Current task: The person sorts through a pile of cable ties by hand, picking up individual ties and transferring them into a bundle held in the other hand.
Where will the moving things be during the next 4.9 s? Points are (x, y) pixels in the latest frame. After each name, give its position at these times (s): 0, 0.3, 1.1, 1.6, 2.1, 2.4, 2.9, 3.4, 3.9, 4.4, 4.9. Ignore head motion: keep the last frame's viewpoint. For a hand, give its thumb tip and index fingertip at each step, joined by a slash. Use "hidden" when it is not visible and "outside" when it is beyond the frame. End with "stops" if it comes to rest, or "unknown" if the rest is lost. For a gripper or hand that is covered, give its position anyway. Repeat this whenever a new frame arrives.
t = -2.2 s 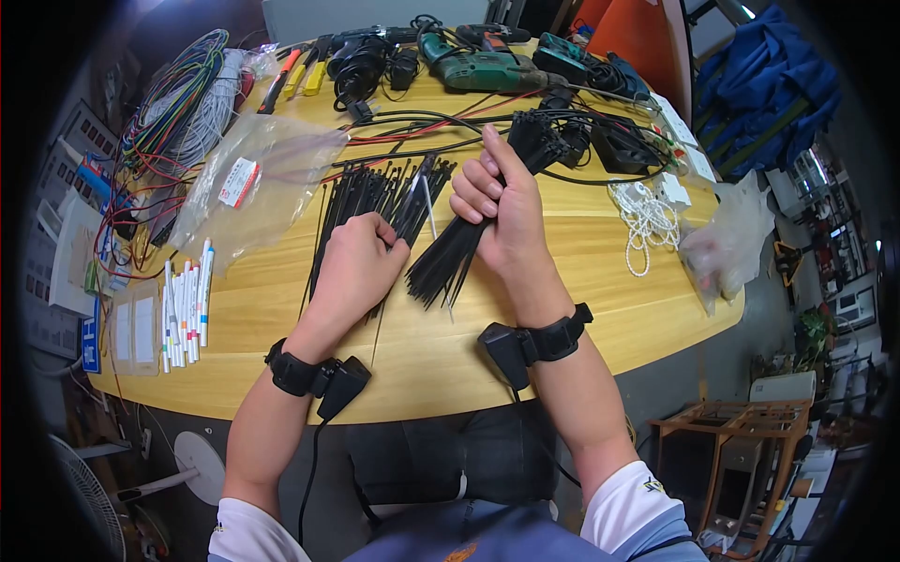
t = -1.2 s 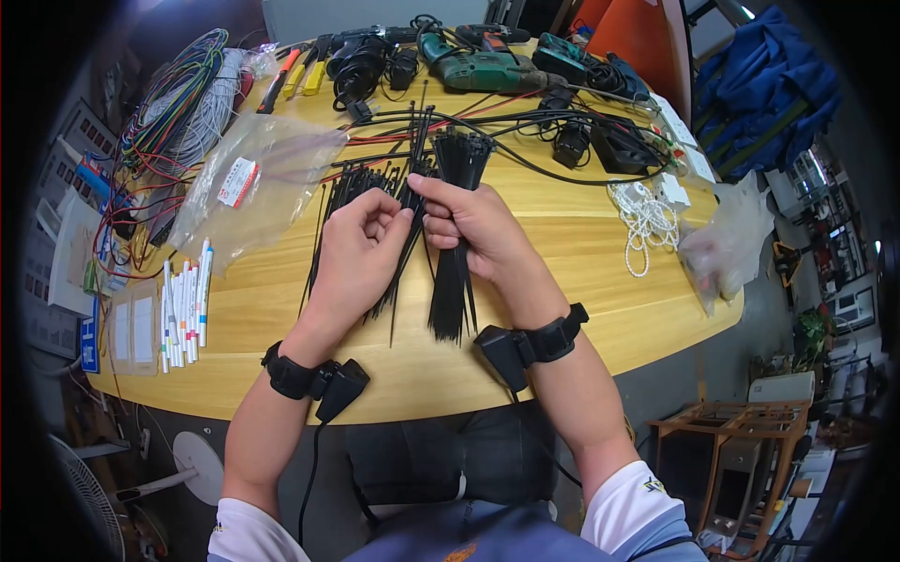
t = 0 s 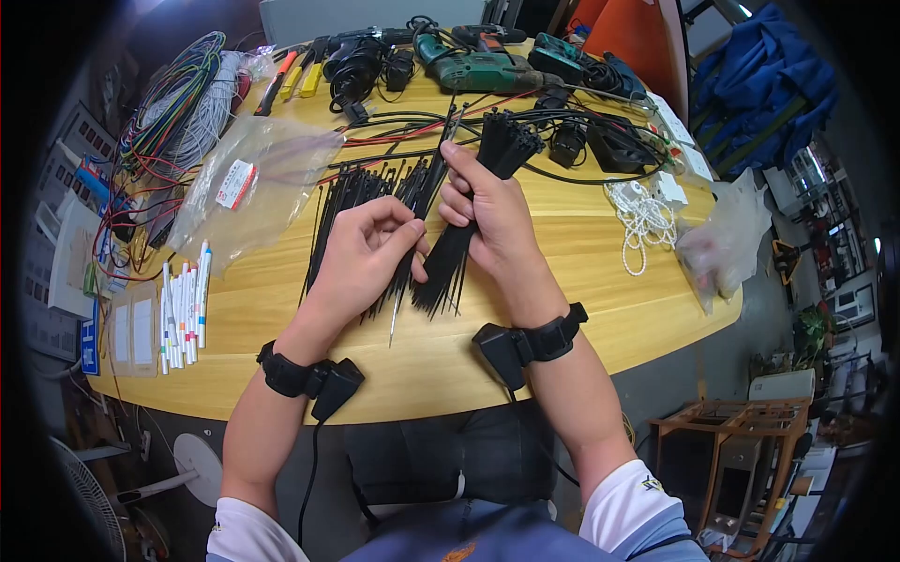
large bundle of black cable ties: (474, 208) (470, 209) (464, 210) (473, 203) (475, 203) (475, 202) (476, 200) (480, 198) (463, 210) (460, 208) (501, 191)
small bunch of black cable ties: (420, 221) (414, 211) (399, 201) (406, 202) (410, 205) (412, 206) (413, 209) (411, 210) (415, 212) (410, 213) (430, 229)
left hand: (421, 224)/(420, 233) (414, 213)/(417, 222) (402, 200)/(404, 211) (406, 204)/(409, 212) (410, 207)/(411, 210) (411, 209)/(414, 212) (413, 210)/(418, 212) (411, 208)/(412, 204) (410, 206)/(426, 220) (413, 210)/(420, 214) (429, 234)/(435, 237)
right hand: (450, 145)/(459, 164) (438, 153)/(438, 160) (422, 167)/(423, 173) (440, 153)/(442, 159) (447, 147)/(446, 159) (447, 143)/(450, 160) (448, 145)/(450, 162) (467, 140)/(469, 159) (426, 161)/(436, 180) (425, 157)/(429, 185) (506, 120)/(480, 138)

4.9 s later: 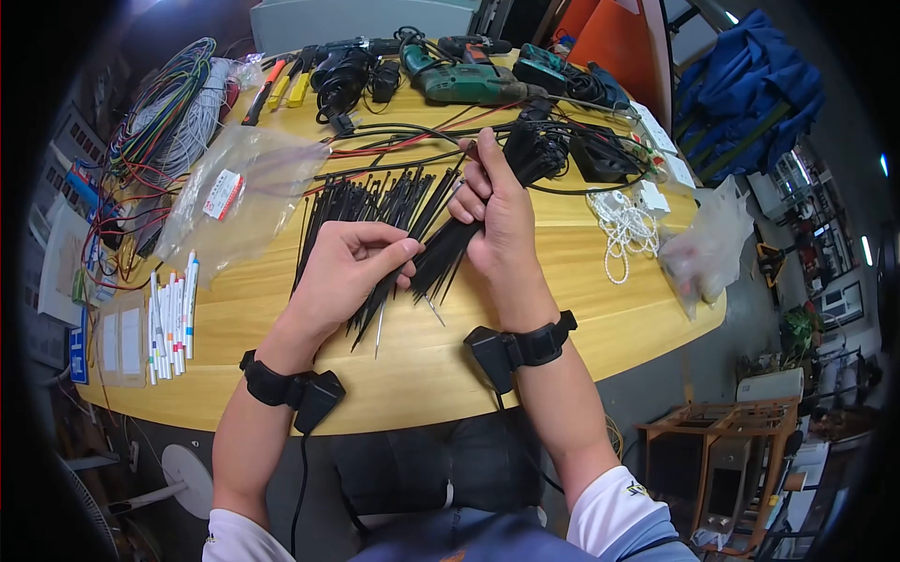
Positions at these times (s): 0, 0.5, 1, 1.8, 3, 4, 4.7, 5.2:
large bundle of black cable ties: (484, 204) (485, 203) (479, 205) (467, 214) (470, 211) (458, 227) (431, 243) (447, 227)
small bunch of black cable ties: hidden hidden hidden hidden hidden (356, 209) (339, 192) (363, 196)
left hand: (414, 246)/(419, 249) (414, 246)/(418, 242) (408, 242)/(412, 233) (399, 230)/(404, 221) (364, 206)/(363, 212) (356, 211)/(355, 214) (343, 195)/(344, 200) (366, 202)/(366, 205)
right hand: (490, 134)/(464, 151) (489, 141)/(472, 153) (476, 143)/(464, 156) (447, 151)/(456, 166) (502, 140)/(467, 159) (460, 145)/(472, 182) (396, 201)/(405, 208) (431, 163)/(442, 182)

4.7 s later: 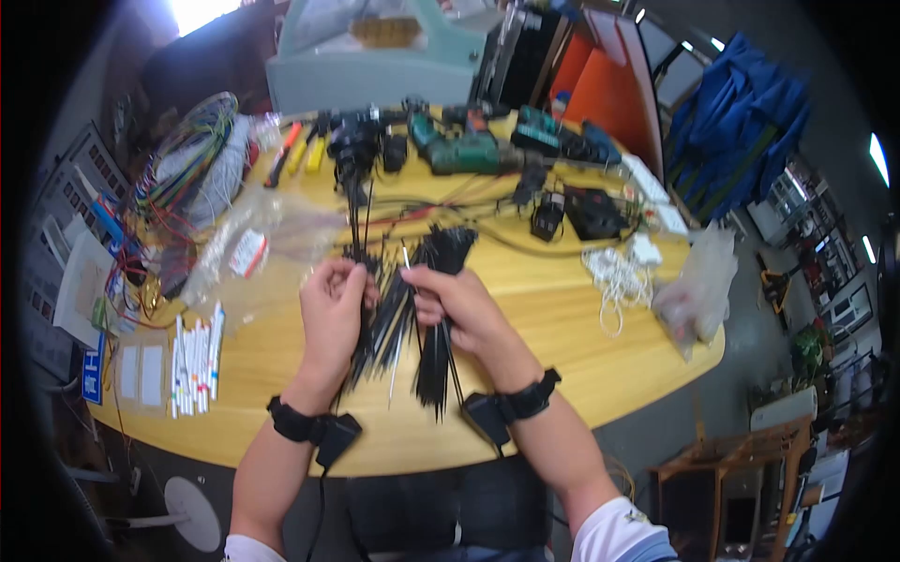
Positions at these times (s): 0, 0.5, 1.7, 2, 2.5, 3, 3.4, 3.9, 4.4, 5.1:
large bundle of black cable ties: (439, 311) (452, 297) (453, 292) (451, 294) (450, 295) (454, 294) (461, 287) (468, 285) (453, 295) (460, 287)
small bunch of black cable ties: (359, 264) (379, 269) (404, 285) stops
left hand: (362, 267)/(363, 271) (383, 275)/(383, 277) (403, 289)/(404, 292) stops
right hand: (408, 274)/(416, 280) (438, 241)/(448, 257) (434, 243)/(432, 247) (432, 245)/(432, 248) (425, 248)/(426, 251) (429, 246)/(436, 254) (443, 239)/(448, 248) (450, 237)/(458, 244) (425, 251)/(437, 262) (439, 243)/(444, 248)

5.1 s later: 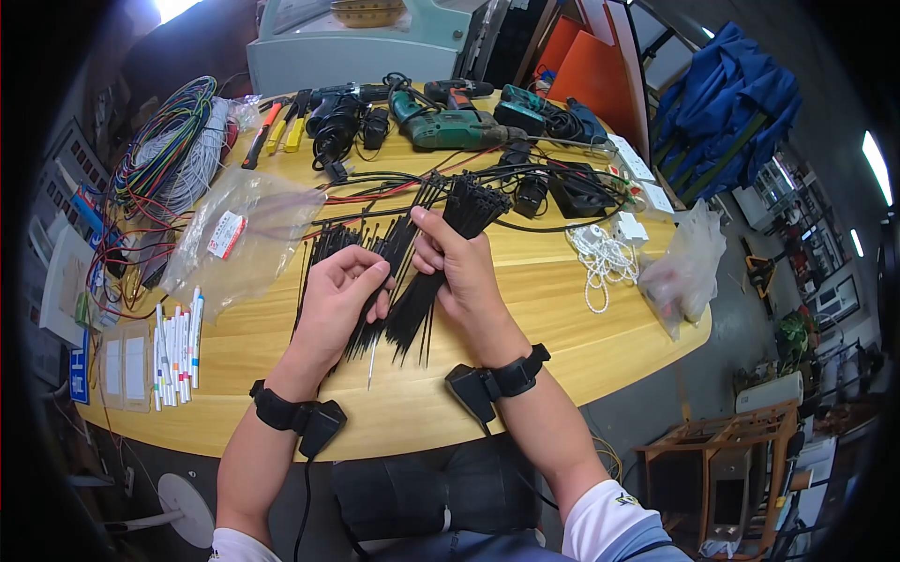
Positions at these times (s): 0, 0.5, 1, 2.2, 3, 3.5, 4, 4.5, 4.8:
large bundle of black cable ties: (442, 260) (441, 261) (442, 260) (422, 273) (451, 263) (429, 274) (439, 267) (424, 274) (425, 274)
small bunch of black cable ties: hidden hidden hidden hidden (356, 285) (380, 261) (385, 275) stops
left hand: (383, 264)/(386, 269) (386, 264)/(386, 269) (380, 261)/(384, 265) (395, 272)/(404, 275) (357, 277)/(347, 284) (377, 262)/(374, 269) (386, 268)/(383, 275) (380, 259)/(381, 268) (380, 261)/(382, 269)
right hand: (419, 215)/(424, 220) (420, 213)/(424, 220) (419, 213)/(429, 225) (412, 209)/(407, 240) (462, 191)/(461, 220) (414, 213)/(398, 225) (422, 209)/(426, 223) (392, 231)/(396, 242) (391, 231)/(397, 243)

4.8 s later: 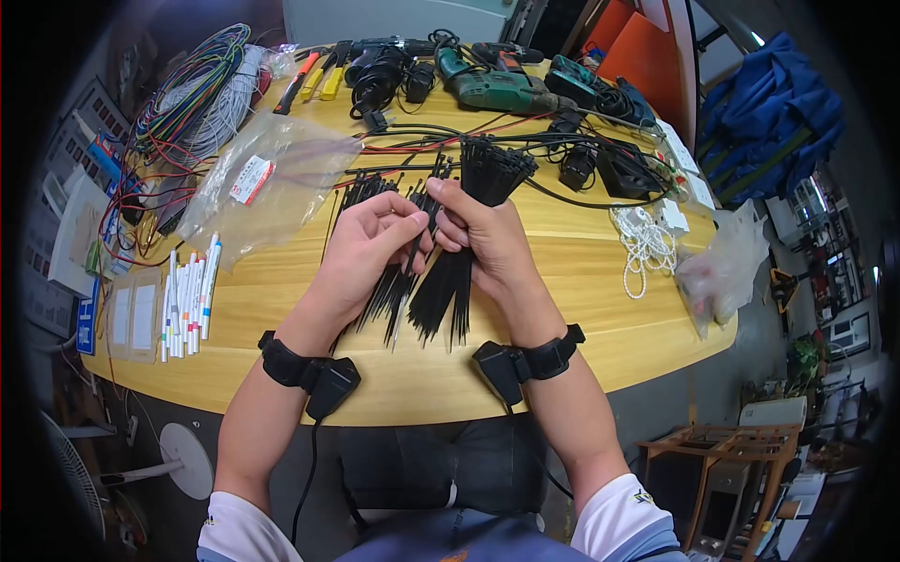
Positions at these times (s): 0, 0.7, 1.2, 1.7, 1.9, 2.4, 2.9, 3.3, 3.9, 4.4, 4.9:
large bundle of black cable ties: (470, 233) (473, 228) (475, 228) (493, 218) (497, 223) (492, 224) stops
small bunch of black cable ties: hidden hidden hidden hidden hidden (402, 248) (411, 230) (438, 244) (423, 218) stops
left hand: (421, 214)/(421, 223) (424, 216)/(423, 224) (433, 227)/(433, 231) (425, 222)/(418, 227) (419, 248)/(396, 237) (398, 248)/(390, 253) (411, 230)/(404, 234) (433, 248)/(427, 253) (423, 219)/(420, 225) stops
right hand: (437, 183)/(441, 196) (443, 178)/(444, 186) (462, 162)/(462, 189) (514, 144)/(502, 184) (529, 146)/(509, 183) (510, 151)/(505, 183) (491, 154)/(490, 184) (497, 154)/(492, 179) (500, 157)/(491, 175) (485, 160)/(479, 174) (486, 160)/(483, 173)

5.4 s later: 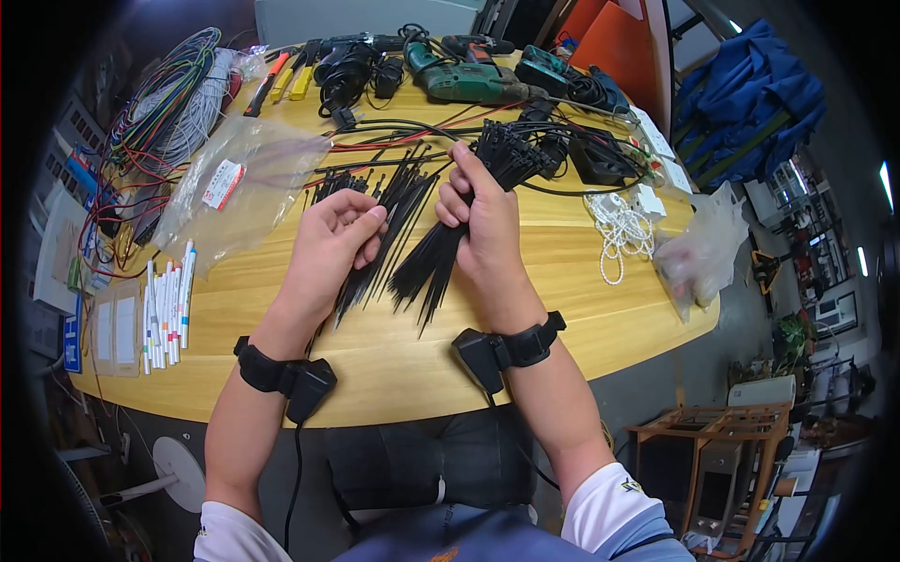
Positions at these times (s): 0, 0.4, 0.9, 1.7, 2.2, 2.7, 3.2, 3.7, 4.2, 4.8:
large bundle of black cable ties: (464, 212) (456, 218) (455, 218) (451, 224) (452, 214) (465, 218) (462, 213) (475, 206) (477, 203) (505, 198)
small bunch of black cable ties: (385, 208) (393, 218) (387, 212) (393, 220) (397, 231) (413, 235) hidden hidden hidden hidden
left hand: (382, 209)/(382, 213) (393, 217)/(392, 221) (387, 210)/(389, 217) (392, 211)/(393, 222) (397, 222)/(399, 230) (412, 233)/(410, 238) (418, 244)/(415, 242) (382, 195)/(406, 205) (372, 187)/(376, 205) (414, 243)/(404, 255)
right hand: (464, 146)/(459, 164) (437, 153)/(444, 170) (436, 152)/(444, 171) (418, 171)/(423, 184) (439, 156)/(445, 181) (486, 139)/(463, 171) (478, 144)/(469, 177) (538, 146)/(512, 169) (544, 151)/(518, 171) (562, 154)/(540, 171)

